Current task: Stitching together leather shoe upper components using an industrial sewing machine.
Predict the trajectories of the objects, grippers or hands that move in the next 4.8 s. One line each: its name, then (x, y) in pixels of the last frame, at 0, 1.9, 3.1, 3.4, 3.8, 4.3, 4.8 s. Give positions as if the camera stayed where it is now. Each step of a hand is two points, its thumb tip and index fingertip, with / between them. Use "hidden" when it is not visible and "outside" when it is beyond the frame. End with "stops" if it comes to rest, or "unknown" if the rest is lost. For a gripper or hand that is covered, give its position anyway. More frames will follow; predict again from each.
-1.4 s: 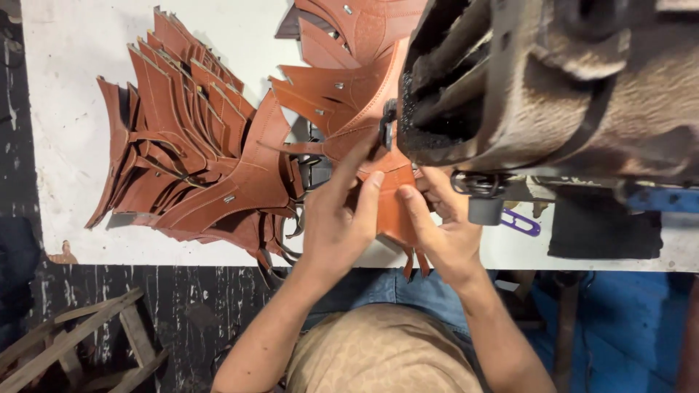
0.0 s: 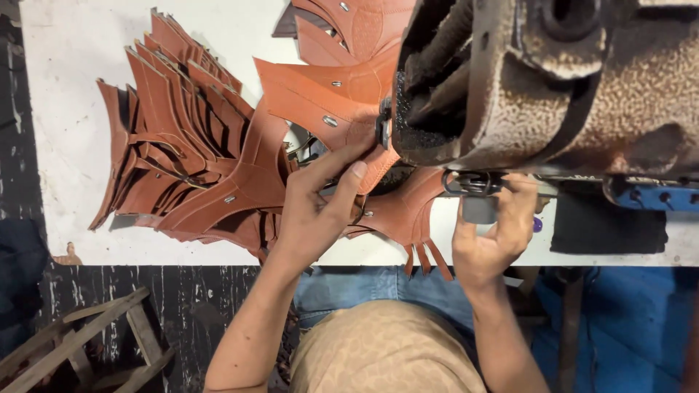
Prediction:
brown leather sandal upper: (358, 122) (371, 60) (319, 77) stops
brown leather sandal upper: (404, 213) (404, 213) (365, 169) (382, 144) (370, 131) (374, 120) (369, 111)
left hand: (361, 165)/(367, 137) (346, 61)/(341, 36) (357, 156)/(329, 120) (383, 98)/(391, 51) (378, 116)/(391, 104) (390, 103)/(398, 97) (383, 99)/(390, 94)

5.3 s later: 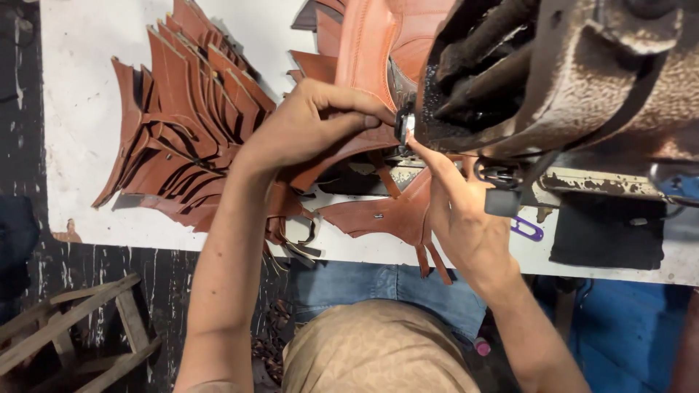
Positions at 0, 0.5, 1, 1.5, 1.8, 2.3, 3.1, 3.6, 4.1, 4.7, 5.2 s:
brown leather sandal upper: (366, 104) (355, 142) (384, 181) (395, 167) (394, 148) (382, 135) (399, 128) (378, 128) (376, 105) (389, 91) (404, 75)
left hand: (370, 120)/(388, 116) (369, 157)/(384, 137) (377, 163)/(370, 126) (380, 142)/(384, 115) (378, 127)/(387, 114) (373, 135)/(382, 116) (390, 132)/(398, 99) (361, 140)/(382, 121) (371, 138)/(387, 122) (385, 119)/(400, 109) (399, 112)/(414, 104)
right hand: (438, 172)/(415, 136) (446, 177)/(423, 140) (421, 207)/(421, 177) (389, 209)/(425, 154) (418, 195)/(430, 152) (423, 172)/(422, 149) (411, 180)/(415, 151) (472, 171)/(471, 177) (462, 191)/(469, 180) (581, 226)/(582, 219) unknown

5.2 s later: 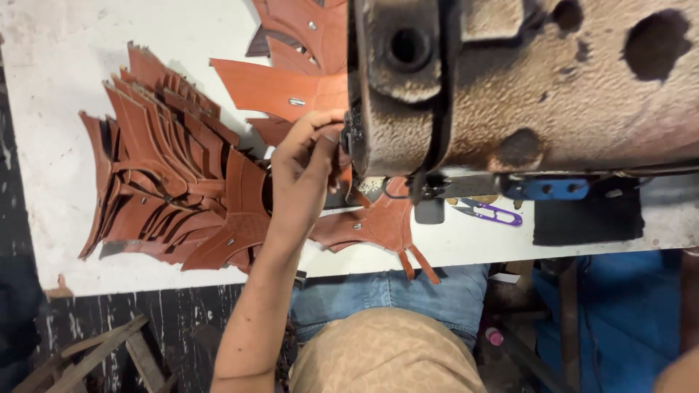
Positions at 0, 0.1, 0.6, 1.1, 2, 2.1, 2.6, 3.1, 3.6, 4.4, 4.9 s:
brown leather sandal upper: (325, 96) (325, 92) (271, 94) stops
brown leather sandal upper: (380, 222) (380, 222) (384, 215) (376, 237) (330, 135) (331, 134) (327, 111) (310, 156) (331, 191) (332, 143) (338, 163)
left hand: (333, 130)/(348, 120) (327, 117)/(341, 112) (344, 166)/(324, 150) (370, 249)/(357, 234) (327, 137)/(340, 119) (327, 134)/(340, 118) (320, 126)/(327, 117) (319, 168)/(330, 150) (343, 227)/(339, 192) (316, 142)/(320, 128) (327, 185)/(329, 157)

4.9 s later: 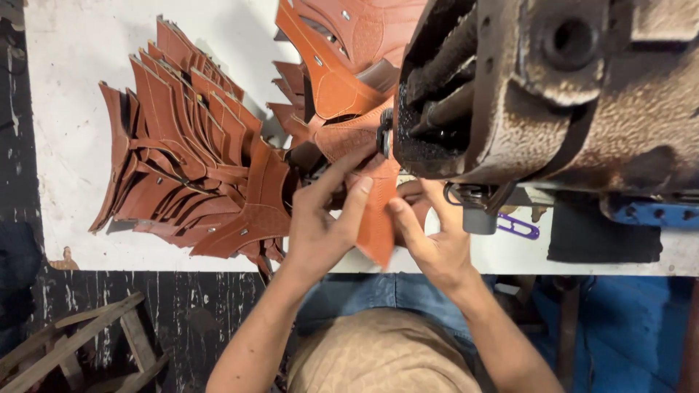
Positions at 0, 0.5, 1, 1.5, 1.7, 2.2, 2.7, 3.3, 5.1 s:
brown leather sandal upper: (369, 158) (377, 157) (384, 159) (358, 139) (357, 134) (361, 133) (372, 132) (368, 132) (358, 36)
left hand: (365, 181)/(369, 152) (371, 173)/(362, 136) (360, 118)/(350, 92) (348, 169)/(367, 151) (355, 168)/(365, 142) (359, 159)/(368, 131) (359, 163)/(369, 134) (361, 165)/(367, 136) (325, 46)/(322, 31)
right hand: (400, 198)/(410, 176) (400, 196)/(399, 193) (399, 190)/(400, 183) (458, 182)/(467, 184) (465, 198)/(477, 192) (654, 254)/(669, 228) (689, 241)/(694, 228) (670, 263)/outside unknown

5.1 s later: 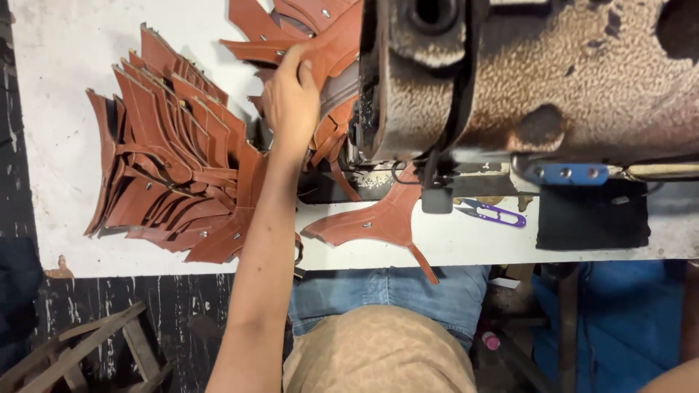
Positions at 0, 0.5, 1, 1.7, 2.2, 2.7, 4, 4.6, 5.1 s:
brown leather sandal upper: (322, 52) (292, 93) stops
brown leather sandal upper: (387, 218) (401, 227) (314, 176) (319, 138) (317, 129) (293, 146) (325, 161) (320, 179) (324, 158)
left hand: (304, 60)/(301, 47) (410, 244)/(387, 207) (319, 190)/(287, 134) (335, 130)/(347, 116) (333, 119)/(340, 113) (315, 160)/(333, 149) (328, 158)/(333, 144) (328, 191)/(329, 160) (328, 167)/(331, 135)

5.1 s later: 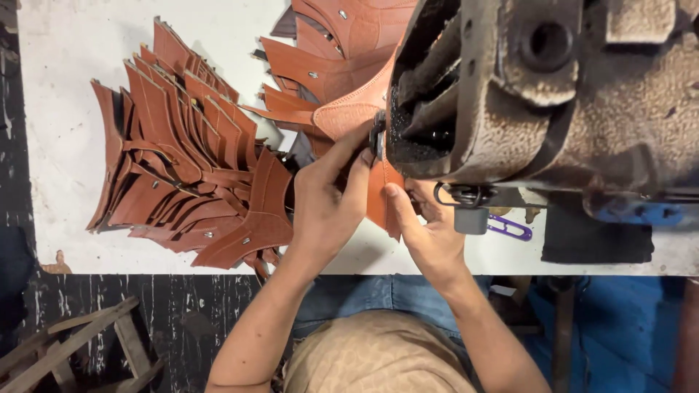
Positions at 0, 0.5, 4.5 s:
brown leather sandal upper: (371, 142) (359, 135) (339, 154)
stack of brown leather uppers: (188, 159) (188, 159) (203, 185)
left hand: (367, 153)/(370, 119) (350, 153)/(364, 129) (249, 185)/(173, 146)
right hand: (393, 192)/(389, 179) (462, 182)/(447, 169) unknown

